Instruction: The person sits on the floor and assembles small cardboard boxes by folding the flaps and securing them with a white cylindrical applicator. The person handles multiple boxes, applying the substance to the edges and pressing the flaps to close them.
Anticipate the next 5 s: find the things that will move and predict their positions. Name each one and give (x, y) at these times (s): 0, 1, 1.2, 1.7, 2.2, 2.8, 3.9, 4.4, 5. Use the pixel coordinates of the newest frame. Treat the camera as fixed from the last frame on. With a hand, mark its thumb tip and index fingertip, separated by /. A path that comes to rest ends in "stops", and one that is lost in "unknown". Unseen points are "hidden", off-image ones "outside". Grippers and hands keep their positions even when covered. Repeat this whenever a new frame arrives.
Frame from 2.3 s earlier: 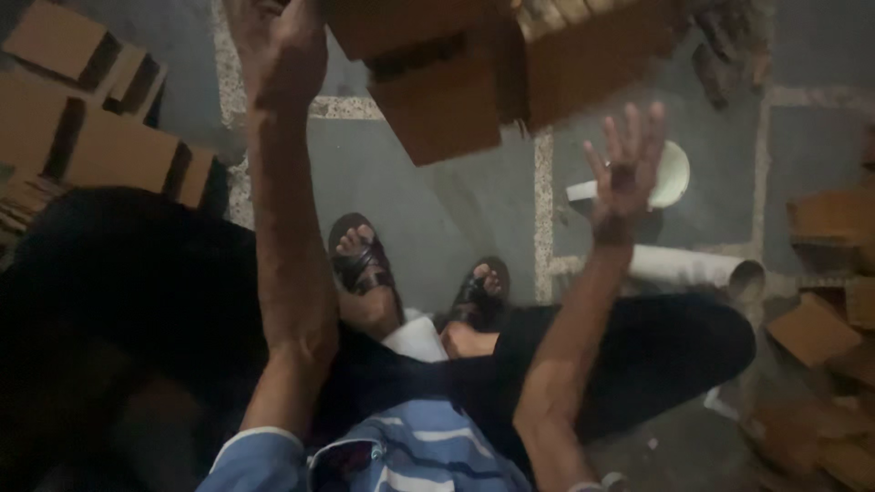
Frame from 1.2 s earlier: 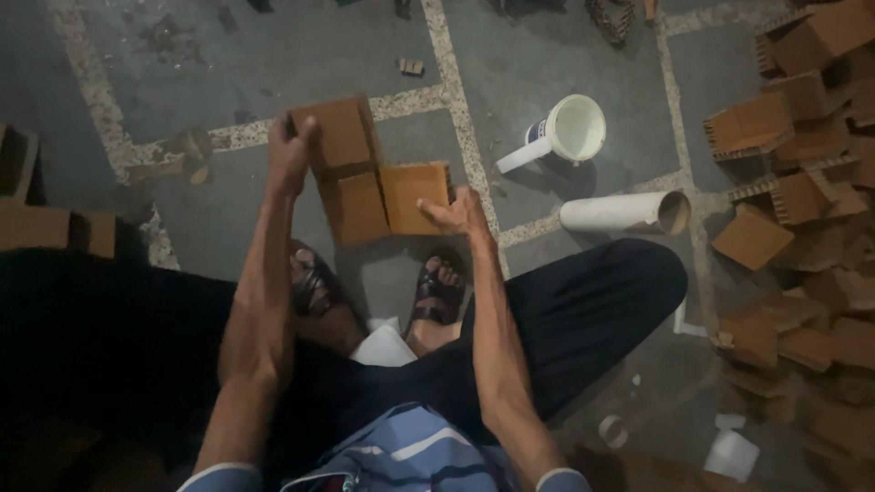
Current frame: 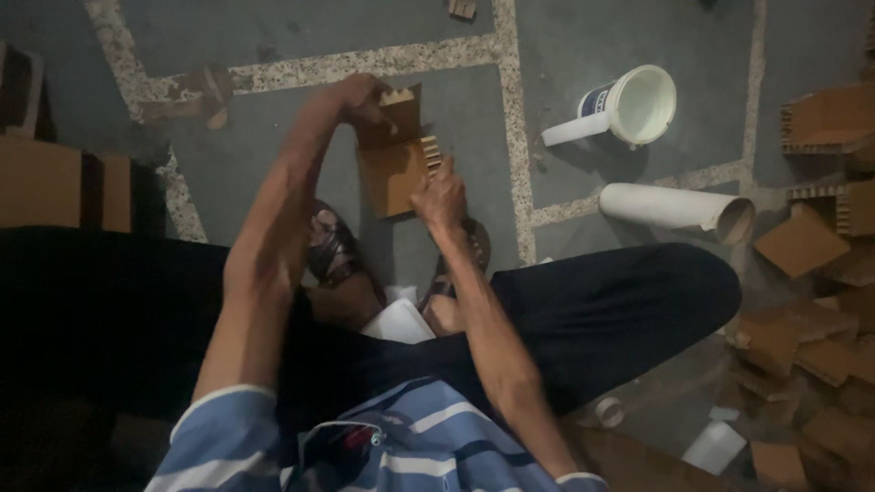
folding honeycomb cardboard piece: (398, 153) (398, 182) (399, 172) (398, 173) (414, 173) (419, 169) (417, 173) (409, 179) (409, 179)
left hand: (387, 126)/(385, 93) (411, 153)/(415, 127) (424, 155)/(421, 131) (425, 158)/(408, 129) (425, 153)/(417, 125) (426, 150)/(418, 123) (412, 146)/(415, 127) (421, 141)/(425, 128) (419, 139)/(421, 143)
right hand: (425, 174)/(442, 162) (416, 162)/(424, 148) (409, 160)/(426, 145) (428, 169)/(436, 152) (540, 177)/(539, 185) (523, 171)/(527, 164) (440, 140)/(438, 138) (441, 140)/(441, 124) (428, 154)/(435, 130)

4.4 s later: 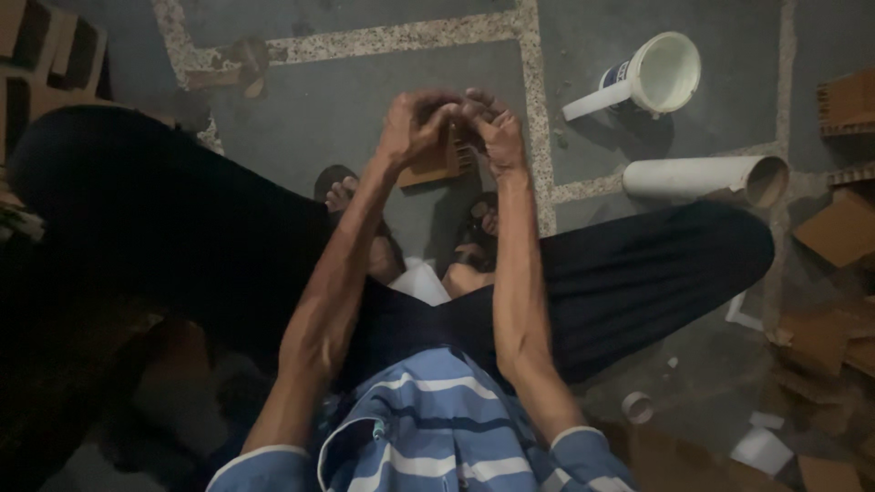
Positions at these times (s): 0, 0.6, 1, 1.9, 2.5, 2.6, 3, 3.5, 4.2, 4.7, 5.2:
folding honeycomb cardboard piece: (437, 148) (437, 148) (437, 148) (426, 144) (423, 146) (421, 145) (433, 138) (440, 143) (393, 100) (408, 83) (433, 155)
left hand: (448, 111)/(453, 98) (447, 108)/(449, 113) (411, 86)/(416, 90) (375, 144)/(378, 117) (369, 137)/(374, 125) (355, 134)/(353, 123) (449, 131)/(408, 65) (454, 133)/(417, 66) (447, 127)/(411, 111) (373, 92)/(377, 79) (387, 125)/(401, 108)
right hand: (468, 111)/(470, 95) (456, 122)/(463, 98) (492, 101)/(500, 90) (449, 162)/(464, 105) (450, 164)/(469, 125) (451, 161)/(466, 131) (456, 163)/(466, 143) (451, 201)/(459, 188) (435, 138)/(442, 135) (479, 127)/(472, 90) (597, 122)/(596, 19)

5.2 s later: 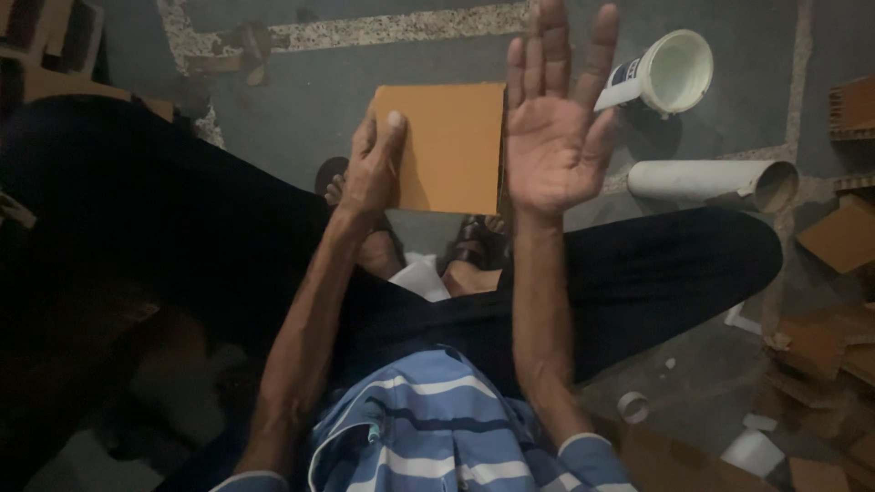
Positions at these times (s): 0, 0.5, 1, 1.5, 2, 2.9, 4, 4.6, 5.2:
folding honeycomb cardboard piece: (440, 148) (437, 157) (436, 158) (443, 165) (440, 162) (455, 181) (446, 170) (426, 151) (434, 157)
left hand: (395, 116)/(409, 99) (417, 134)/(412, 107) (415, 138)/(413, 116) (408, 141)/(418, 122) (409, 137)/(418, 121) (433, 160)/(436, 133) (419, 144)/(424, 118) (397, 129)/(406, 111) (407, 135)/(415, 118)
right hand: (614, 119)/(617, 14) (558, 151)/(588, 54) (583, 139)/(597, 49) (500, 148)/(533, 97) (492, 155)/(510, 124) (629, 126)/(645, 44) (618, 114)/(631, 32) (562, 168)/(582, 80) (571, 147)/(591, 58)

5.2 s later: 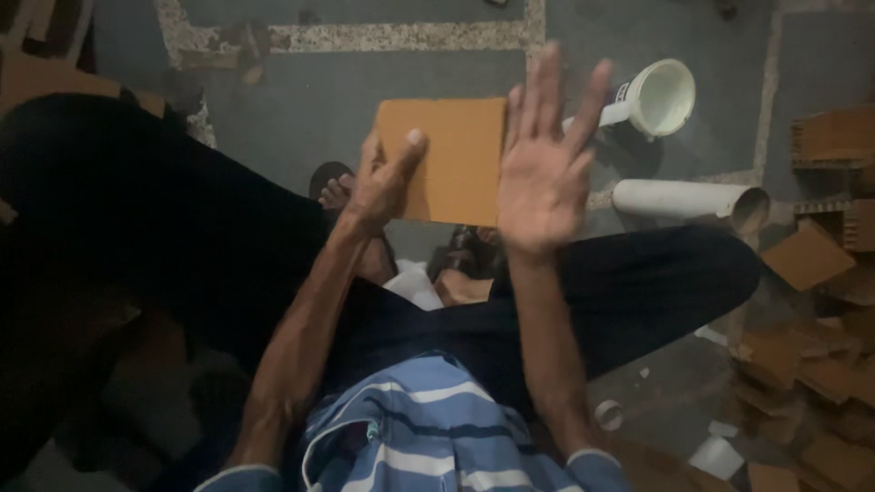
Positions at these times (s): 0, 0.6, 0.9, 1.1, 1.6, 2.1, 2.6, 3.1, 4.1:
folding honeycomb cardboard piece: (443, 160) (465, 176) (448, 160) (470, 163) (453, 173) (454, 171) (459, 172) (449, 157) (448, 152)
left hand: (418, 137)/(425, 120) (438, 150)/(442, 129) (428, 140)/(436, 121) (420, 131)/(442, 124) (433, 147)/(449, 132) (440, 155)/(448, 131) (446, 157)/(448, 135) (435, 139)/(440, 117) (436, 136)/(437, 113)
right hand: (589, 154)/(610, 70) (631, 99)/(663, 8) (602, 152)/(635, 63) (736, 148)/(737, 51) (648, 87)/outside (661, 93)/outside (649, 101)/(664, 7) (621, 130)/(633, 38) (596, 146)/(614, 60)

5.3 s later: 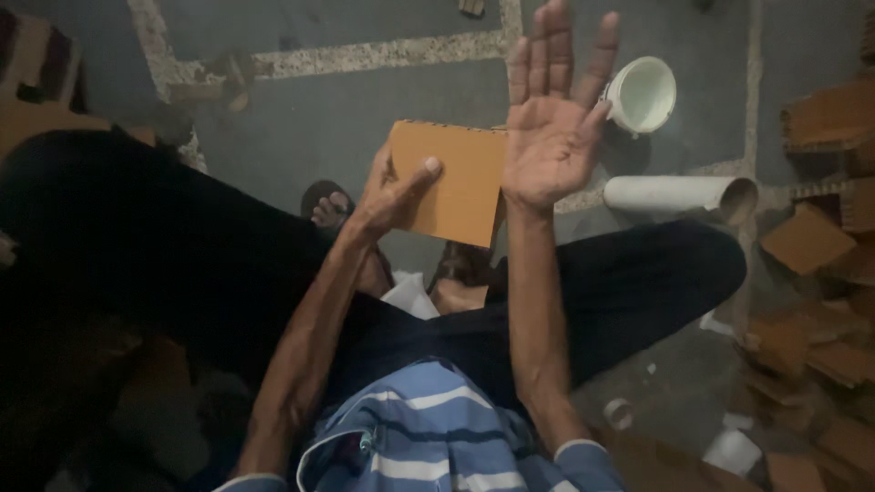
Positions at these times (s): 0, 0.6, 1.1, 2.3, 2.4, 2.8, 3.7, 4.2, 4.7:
folding honeycomb cardboard piece: (448, 180) (431, 107) (629, 26) hidden hidden hidden hidden hidden hidden
folding honeycomb cardboard piece: hidden hidden hidden (178, 106) (234, 73) (279, 65) (279, 65) (377, 110) (394, 113)
folding honeycomb cardboard piece: hidden hidden hidden (100, 202) (100, 202) (79, 189) (185, 147) (281, 179) (281, 179)
folding honeycomb cardboard piece: hidden hidden hidden hidden hidden hidden (148, 66) (174, 76) (154, 117)
left hand: (437, 163)/(436, 137) (395, 128)/(409, 131) (48, 318)/(70, 252) (198, 142)/(201, 142) (234, 141)/(237, 141) (182, 132)/(123, 157) (258, 188)/(162, 182) (173, 72)/(81, 59) (282, 143)/(212, 73)
right hand: (617, 103)/(617, 22) (416, 194)/(475, 151) (557, 116)/(545, 126) (522, 114)/(500, 111) (518, 119)/(496, 116) (505, 127)/(485, 124) (470, 156)/(459, 154) (392, 221)/(425, 208) (385, 161)/(395, 153)

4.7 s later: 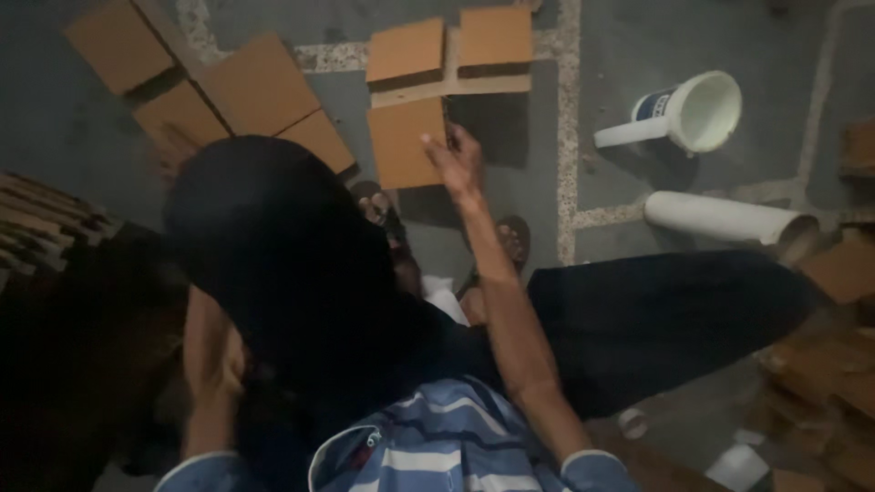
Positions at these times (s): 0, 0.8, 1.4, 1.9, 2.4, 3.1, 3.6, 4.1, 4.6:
folding honeycomb cardboard piece: (435, 85) (404, 83) (445, 99) (442, 90) (455, 86) (461, 108) (441, 101) (443, 100) (457, 116)
folding honeycomb cardboard piece: (191, 85) (220, 92) stops
white foam glue applicator: (632, 133) (632, 133) (663, 133) hidden hidden (644, 157) (597, 215) (596, 246) (648, 171)
left hand: (320, 118)/(251, 39) (492, 92)/outside (538, 116)/outside (538, 102)/outside (550, 99)/outside (487, 118)/(455, 37) (455, 116)/(427, 42) (450, 108)/(418, 38) (479, 129)/(460, 57)
right hand: (423, 137)/(432, 129) (569, 152)/(567, 130) (634, 139)/(673, 128) (738, 121)/(730, 140) (776, 130)/(765, 152) (644, 161)/(649, 143) (567, 212)/(586, 213) (585, 245)/(587, 237) (619, 184)/(655, 166)

